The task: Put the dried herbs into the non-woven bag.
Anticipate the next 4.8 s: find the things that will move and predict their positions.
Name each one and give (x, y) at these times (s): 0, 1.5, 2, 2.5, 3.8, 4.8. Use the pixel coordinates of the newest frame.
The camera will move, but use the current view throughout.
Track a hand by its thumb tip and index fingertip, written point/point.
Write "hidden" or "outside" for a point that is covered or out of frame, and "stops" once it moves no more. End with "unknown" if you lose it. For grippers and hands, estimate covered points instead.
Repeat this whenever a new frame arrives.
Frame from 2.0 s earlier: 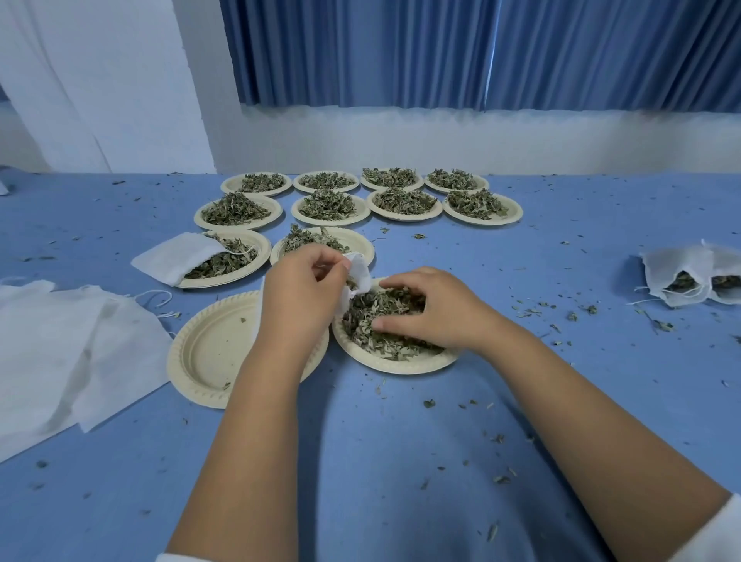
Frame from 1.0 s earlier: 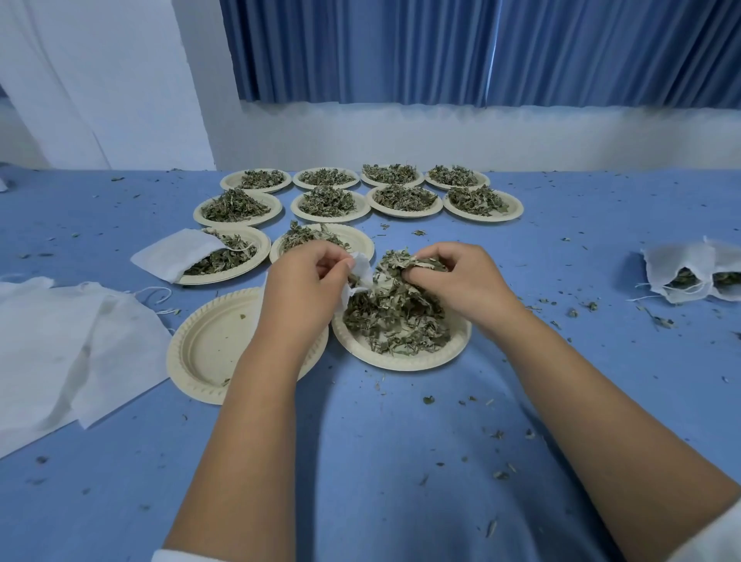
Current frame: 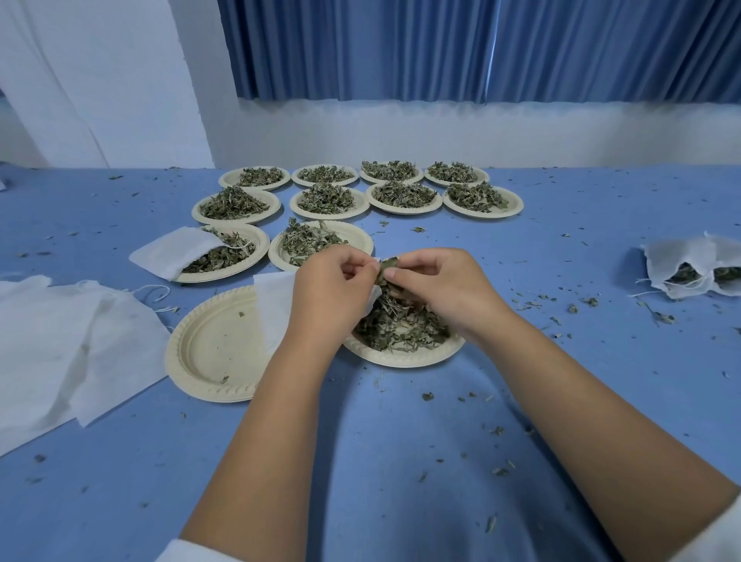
white non-woven drawstring bag: (278, 301) (366, 275) (367, 279) (376, 292) (388, 282) (355, 269)
bunch of dried herbs: (391, 282) (377, 271) (378, 271) (396, 331) (396, 331) (374, 316)
left hand: (372, 259)/(378, 264) (357, 247)/(361, 250) (363, 249)/(368, 255) (378, 254)/(383, 260) (386, 250)/(393, 257) (335, 243)/(344, 245)
right hand: (383, 274)/(385, 270) (366, 303)/(386, 278) (392, 268)/(381, 255) (381, 271)/(381, 267) (381, 280)/(368, 286) (372, 329)/(361, 302)

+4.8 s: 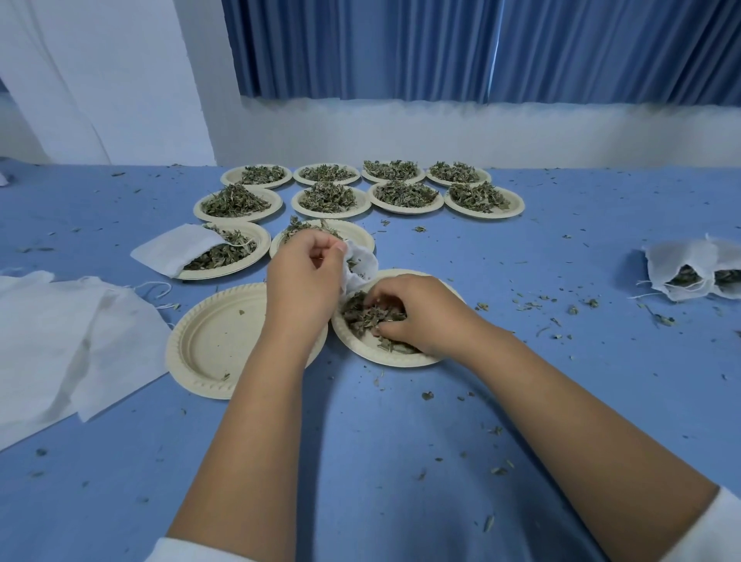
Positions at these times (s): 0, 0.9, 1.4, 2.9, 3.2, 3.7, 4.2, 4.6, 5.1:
white non-woven drawstring bag: (357, 268) (355, 264) (373, 284) (393, 291) (376, 278) (378, 282) (381, 281) (401, 292) (369, 275)
bunch of dried herbs: (375, 315) (395, 276) (397, 249) (402, 280) (387, 269) (403, 330) stops
left hand: (337, 241)/(345, 243) (335, 236)/(343, 239) (368, 248)/(377, 249) (393, 260)/(402, 267) (369, 250)/(378, 253) (373, 252)/(382, 254) (373, 249)/(382, 253) (405, 263)/(412, 269) (349, 247)/(360, 251)
right hand: (372, 328)/(361, 301) (384, 279)/(387, 263) (391, 250)/(399, 235) (387, 304)/(388, 291) (387, 284)/(379, 267) (381, 268)/(380, 269) (381, 266)/(376, 273) (386, 297)/(378, 287) (394, 285)/(384, 280)

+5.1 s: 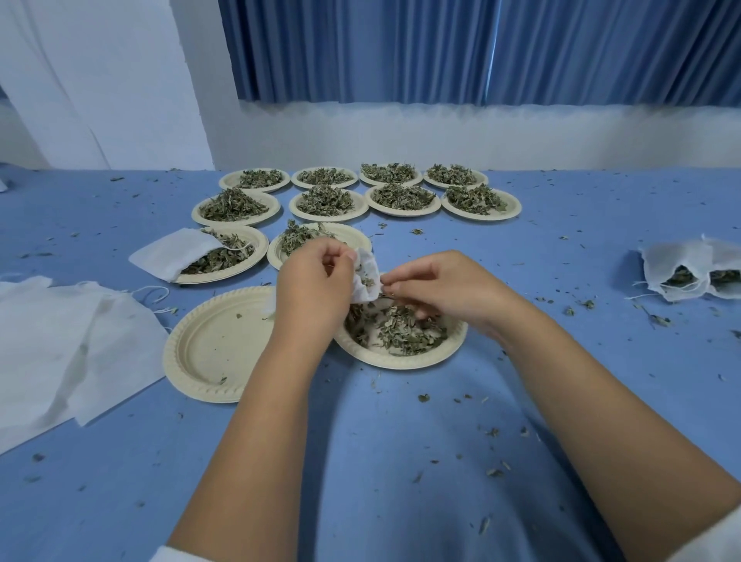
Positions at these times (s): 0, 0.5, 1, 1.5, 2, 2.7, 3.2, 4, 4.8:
white non-woven drawstring bag: (365, 278) (354, 275) (355, 275) (354, 275) (371, 290) (372, 292) (378, 298) (376, 292) (372, 285)
bunch of dried herbs: (399, 328) (376, 319) (377, 321) (402, 277) (397, 285) (385, 282) (383, 287) (381, 295) (379, 279)
left hand: (345, 250)/(356, 255) (334, 251)/(346, 252) (336, 250)/(347, 252) (338, 245)/(346, 251) (364, 255)/(370, 259) (373, 260)/(379, 264) (378, 261)/(384, 266) (374, 261)/(380, 267) (360, 252)/(367, 258)
right hand: (390, 288)/(380, 283) (372, 335)/(368, 313) (376, 331)/(369, 313) (393, 272)/(402, 261) (386, 296)/(383, 288) (384, 288)/(378, 266) (381, 282)/(379, 278) (371, 285)/(371, 289) (392, 267)/(386, 269)

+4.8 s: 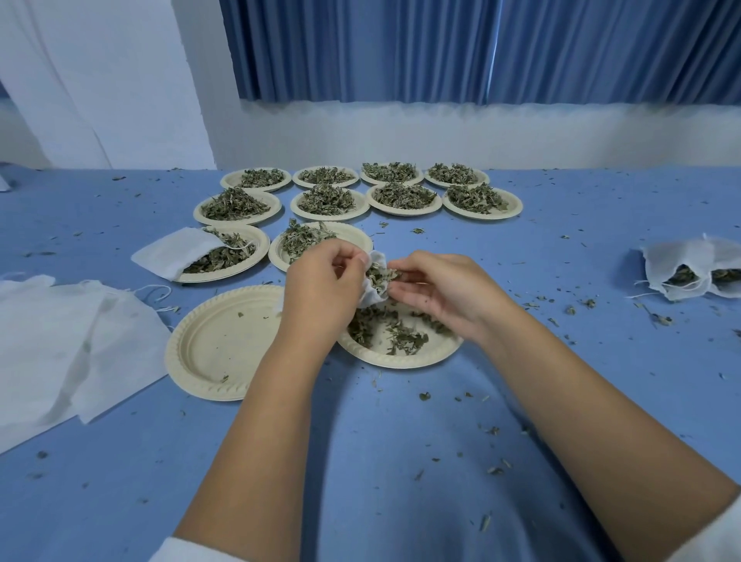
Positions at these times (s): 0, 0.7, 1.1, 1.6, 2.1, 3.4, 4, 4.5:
white non-woven drawstring bag: (373, 284) (388, 296) (373, 282) (372, 285) (394, 294) (391, 292) (385, 286) (395, 292)
bunch of dried herbs: (380, 278) (378, 277) (376, 276) (378, 281) (398, 338) stops
left hand: (361, 251)/(368, 257) (391, 263)/(397, 271) (356, 251)/(367, 255) (363, 253)/(371, 259) (395, 266)/(400, 273) (388, 259)/(394, 267) (376, 255)/(385, 261) (396, 264)/(405, 274)
right hand: (394, 266)/(387, 267) (387, 286)/(385, 279) (381, 271)/(382, 264) (378, 291)/(385, 277) (389, 307)/(375, 297) (387, 288)/(397, 297) (380, 287)/(377, 291) (386, 294)/(382, 302)

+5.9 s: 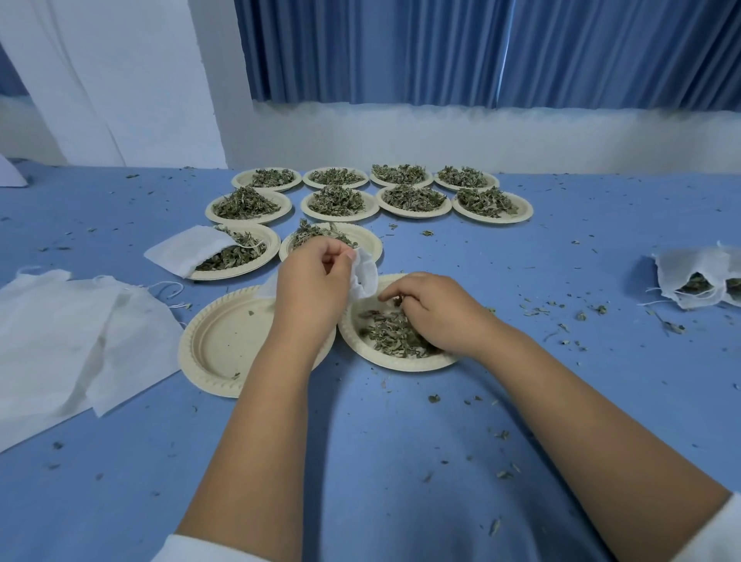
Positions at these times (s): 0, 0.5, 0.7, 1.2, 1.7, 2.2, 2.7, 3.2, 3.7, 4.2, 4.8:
white non-woven drawstring bag: (361, 276) (364, 276) (365, 276) (366, 277) (367, 278) (367, 278) (367, 279) (368, 280) (365, 279) (372, 281) (385, 289)
bunch of dried herbs: (396, 333) (400, 335) (401, 339) (404, 347) (408, 346) (399, 341) (389, 341) (387, 341) (387, 339) (404, 276) (402, 289)
left hand: (345, 249)/(357, 254) (348, 249)/(359, 255) (348, 250)/(359, 257) (351, 250)/(361, 257) (353, 250)/(362, 257) (353, 251)/(361, 256) (353, 251)/(362, 257) (353, 252)/(361, 259) (350, 251)/(360, 257) (360, 252)/(367, 259) (384, 262)/(392, 266)
right hand: (406, 295)/(379, 296) (427, 300)/(393, 299) (424, 305)/(382, 317) (421, 302)/(375, 314) (443, 294)/(403, 302) (433, 327)/(400, 310) (414, 353)/(365, 322) (386, 355)/(359, 338) (385, 347)/(363, 347) (401, 282)/(392, 267) (397, 297)/(388, 297)

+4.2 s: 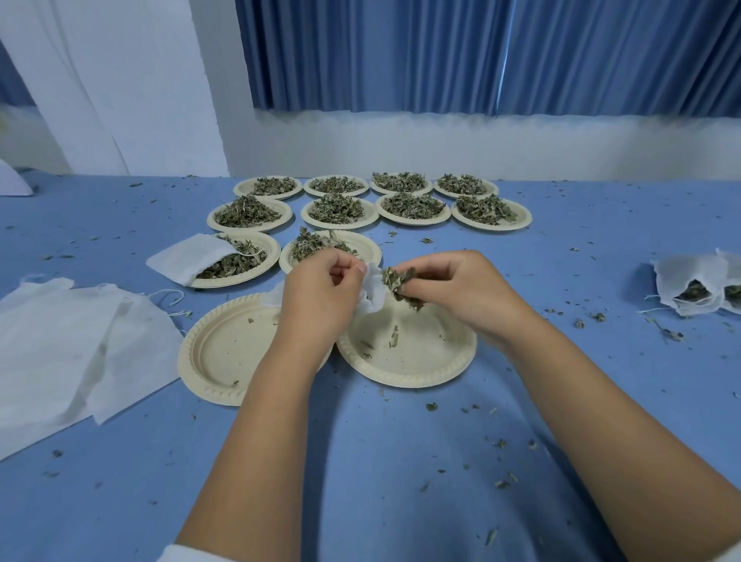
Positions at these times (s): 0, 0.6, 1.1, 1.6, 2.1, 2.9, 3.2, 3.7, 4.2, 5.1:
white non-woven drawstring bag: (369, 290) (383, 297) (310, 301) (379, 294) (391, 291) (387, 293) (399, 300) (388, 291) (377, 282) (377, 282)
bunch of dried herbs: (401, 285) (399, 297) (408, 297) (390, 290) (396, 303) (389, 285) (390, 285) (392, 285) (378, 276) (379, 277)
left hand: (357, 261)/(364, 268) (381, 271)/(389, 275) (397, 281)/(399, 286) (380, 262)/(387, 269) (387, 269)/(392, 275) (379, 263)/(387, 269) (399, 273)/(410, 285) (377, 262)/(383, 267) (359, 251)/(367, 257) (362, 254)/(369, 257)
right hand: (398, 291)/(389, 275) (395, 305)/(386, 305) (404, 308)/(388, 301) (385, 284)/(389, 276) (385, 289)/(382, 293) (381, 299)/(371, 289) (380, 295)/(373, 297) (396, 281)/(385, 286) (404, 321)/(383, 320) (373, 346)/(357, 352)

